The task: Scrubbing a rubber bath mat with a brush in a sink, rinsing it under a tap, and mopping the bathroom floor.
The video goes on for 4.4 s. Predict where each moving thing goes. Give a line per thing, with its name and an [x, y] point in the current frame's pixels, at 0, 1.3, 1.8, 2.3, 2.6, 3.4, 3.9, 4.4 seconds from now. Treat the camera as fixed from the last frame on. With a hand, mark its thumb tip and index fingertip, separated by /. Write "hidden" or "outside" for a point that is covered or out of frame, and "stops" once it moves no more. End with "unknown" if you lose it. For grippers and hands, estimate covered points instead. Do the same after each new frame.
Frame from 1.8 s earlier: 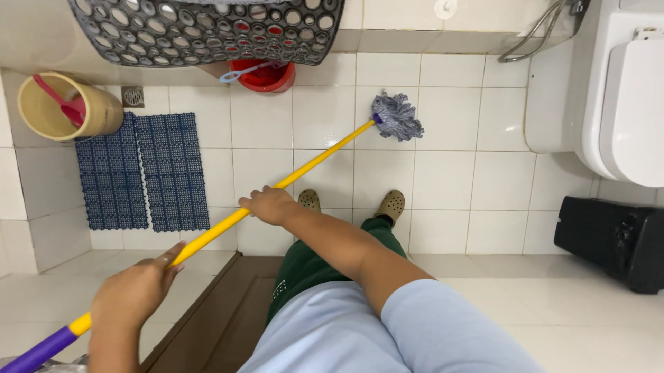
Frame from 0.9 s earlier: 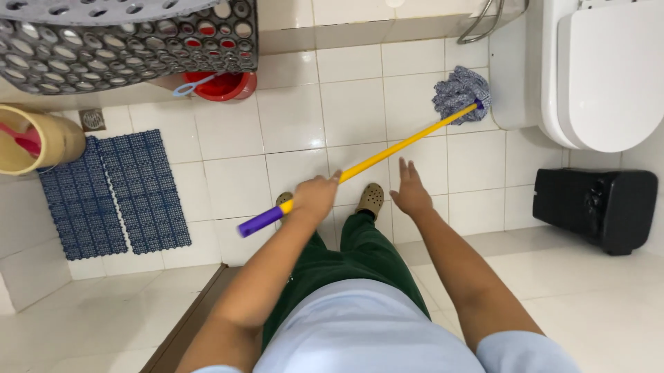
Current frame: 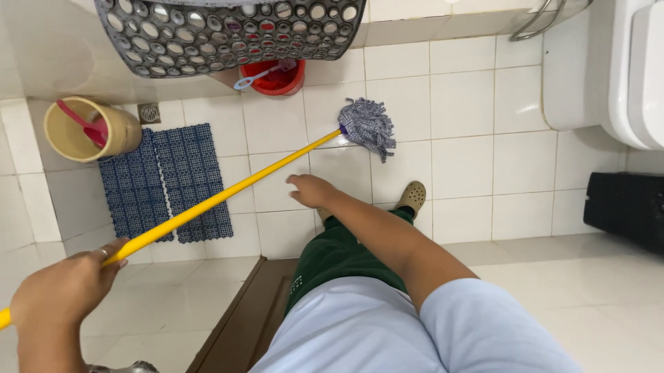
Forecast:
string mop with yellow handle: [244, 184] [264, 165] [267, 176] [416, 148] [470, 126] [355, 154] [278, 182] [394, 161]
left hand: [121, 266]/[114, 247] [135, 223]/[131, 200] [157, 227]/[152, 213] [352, 191]/[353, 174] [403, 175]/[406, 155] [282, 221]/[288, 191] [185, 302]/[179, 271] [339, 210]/[338, 188]
right hand: [291, 197]/[288, 183] [308, 204]/[308, 186] [304, 210]/[302, 189] [385, 173]/[406, 149] [429, 161]/[444, 135] [331, 179]/[334, 155] [262, 218]/[253, 205] [381, 180]/[380, 160]

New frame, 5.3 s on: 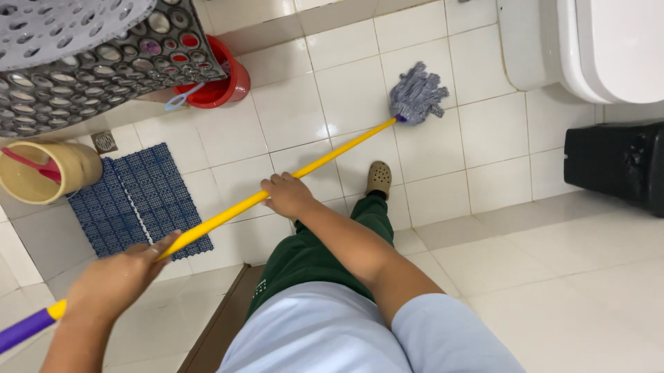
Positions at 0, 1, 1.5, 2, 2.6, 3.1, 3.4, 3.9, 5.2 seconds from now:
string mop with yellow handle: [280, 184] [419, 163] [316, 193] [416, 169] [481, 154] [312, 199] [305, 206] [468, 210] [365, 140]
left hand: [170, 261]/[178, 231] [359, 186]/[373, 169] [195, 252]/[202, 222] [328, 206]/[345, 184] [392, 185]/[421, 165] [179, 231]/[203, 205] [174, 235]/[188, 205] [394, 218]/[413, 202] [301, 225]/[311, 189]
right hand: [268, 204]/[268, 188] [411, 181]/[412, 158] [288, 212]/[284, 201] [392, 182]/[386, 173] [444, 174]/[453, 152] [287, 206]/[287, 196] [273, 216]/[276, 207] [444, 208]/[443, 200] [360, 145]/[357, 134]

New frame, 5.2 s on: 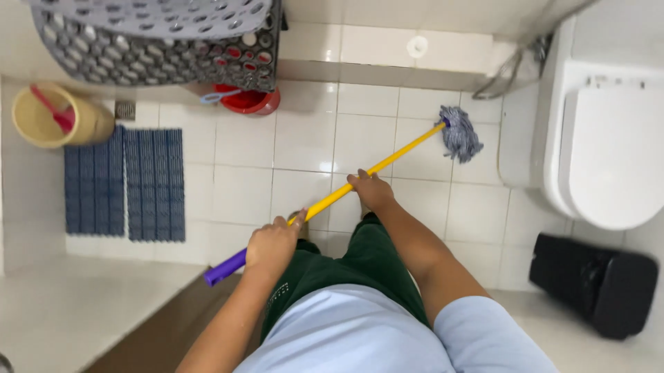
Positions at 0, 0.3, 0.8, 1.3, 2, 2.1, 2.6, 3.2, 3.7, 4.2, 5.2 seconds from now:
string mop with yellow handle: [358, 181] [369, 185] [315, 226] [434, 178] outside outside [614, 144] [476, 127] [501, 158] [529, 182] [352, 201]
left hand: [282, 233]/[301, 206] [295, 248]/[309, 223] [246, 294]/[238, 273] [406, 245]/[411, 227] [633, 164]/[625, 142] [621, 186]/[616, 161] [584, 187]/[590, 157] [480, 168]/[486, 130] [541, 159]/[529, 145] [620, 203]/[606, 182] [382, 196]/[376, 184]
right hand: [352, 185]/[353, 175] [365, 198]/[358, 192] [311, 231]/[312, 219] [419, 181]/[425, 173] outside outside outside [626, 122]/[626, 124] outside outside [500, 222]/[481, 205]

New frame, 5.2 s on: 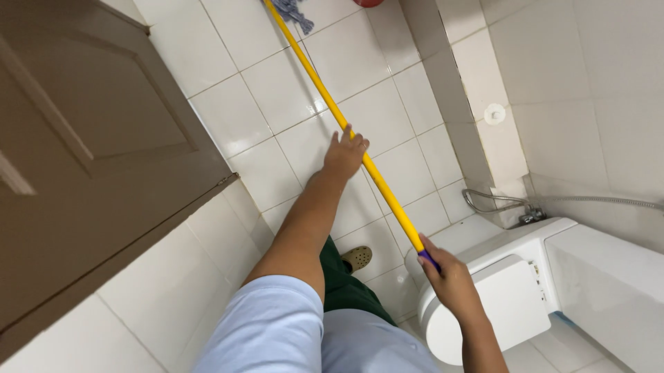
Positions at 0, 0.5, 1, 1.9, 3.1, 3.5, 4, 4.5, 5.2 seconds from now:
string mop with yellow handle: [342, 122] [402, 256] [412, 277] [311, 185] [407, 286] [411, 304] [492, 311] [477, 330] [472, 323]
left hand: [358, 153]/[365, 141] [428, 305]/[436, 294] [444, 326]/[449, 322] [347, 206]/[350, 191] [438, 318]/[441, 303] [429, 313]/[429, 299] outside/[535, 363] outside/[500, 358] [486, 366]/[491, 357]
right hand: [420, 259]/[422, 235] outside unknown

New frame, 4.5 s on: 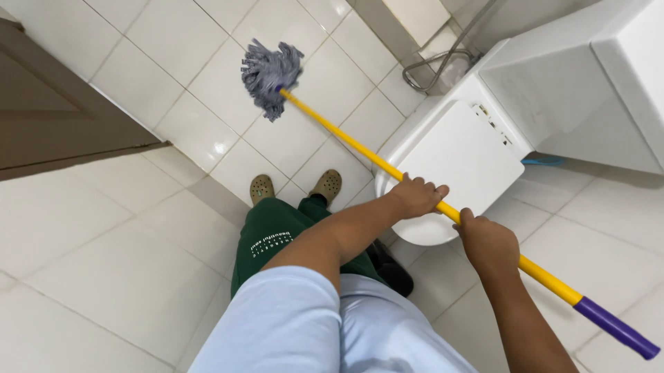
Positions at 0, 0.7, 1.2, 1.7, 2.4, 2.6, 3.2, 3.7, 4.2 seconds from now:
string mop with yellow handle: [394, 172] [386, 166] [326, 58] [210, 2] [279, 57] [353, 80] [364, 38] outside outside
left hand: [438, 213]/[435, 196] [420, 209]/[427, 201] [357, 110]/[364, 104] [260, 42]/[263, 25] [321, 81]/[333, 71] [399, 113]/[405, 109] [403, 72]/[412, 68] outside outside
right hand: [455, 226]/[471, 227] [434, 226]/[451, 237] [359, 112]/[376, 126] [248, 29]/[271, 32] [327, 81]/[344, 82] [403, 123]/[417, 126] [408, 80]/[425, 84] outside outside

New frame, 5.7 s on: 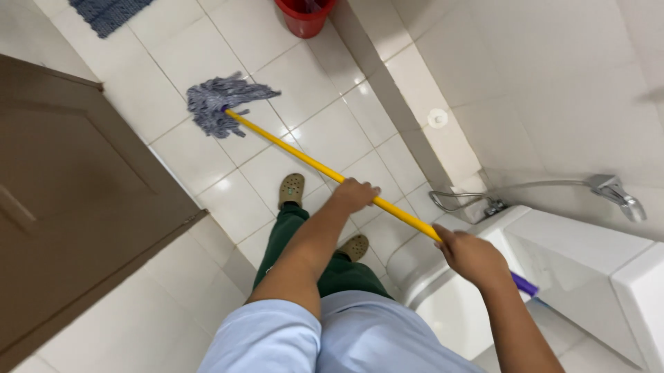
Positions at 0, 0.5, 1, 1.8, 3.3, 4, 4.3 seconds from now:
string mop with yellow handle: [342, 180] [318, 167] [424, 115] outside outside stops
grey perforated rubber bath mat: outside outside outside outside outside [178, 89] [196, 105]
left hand: [371, 203]/[373, 194] [341, 171]/[341, 166] [482, 102]/[481, 88] outside [204, 63]/[202, 67] [175, 213]/[177, 209] [169, 208]/[173, 203]
right hand: [439, 245]/[438, 227] [410, 197]/[407, 182] [660, 74]/[656, 60] outside outside outside outside

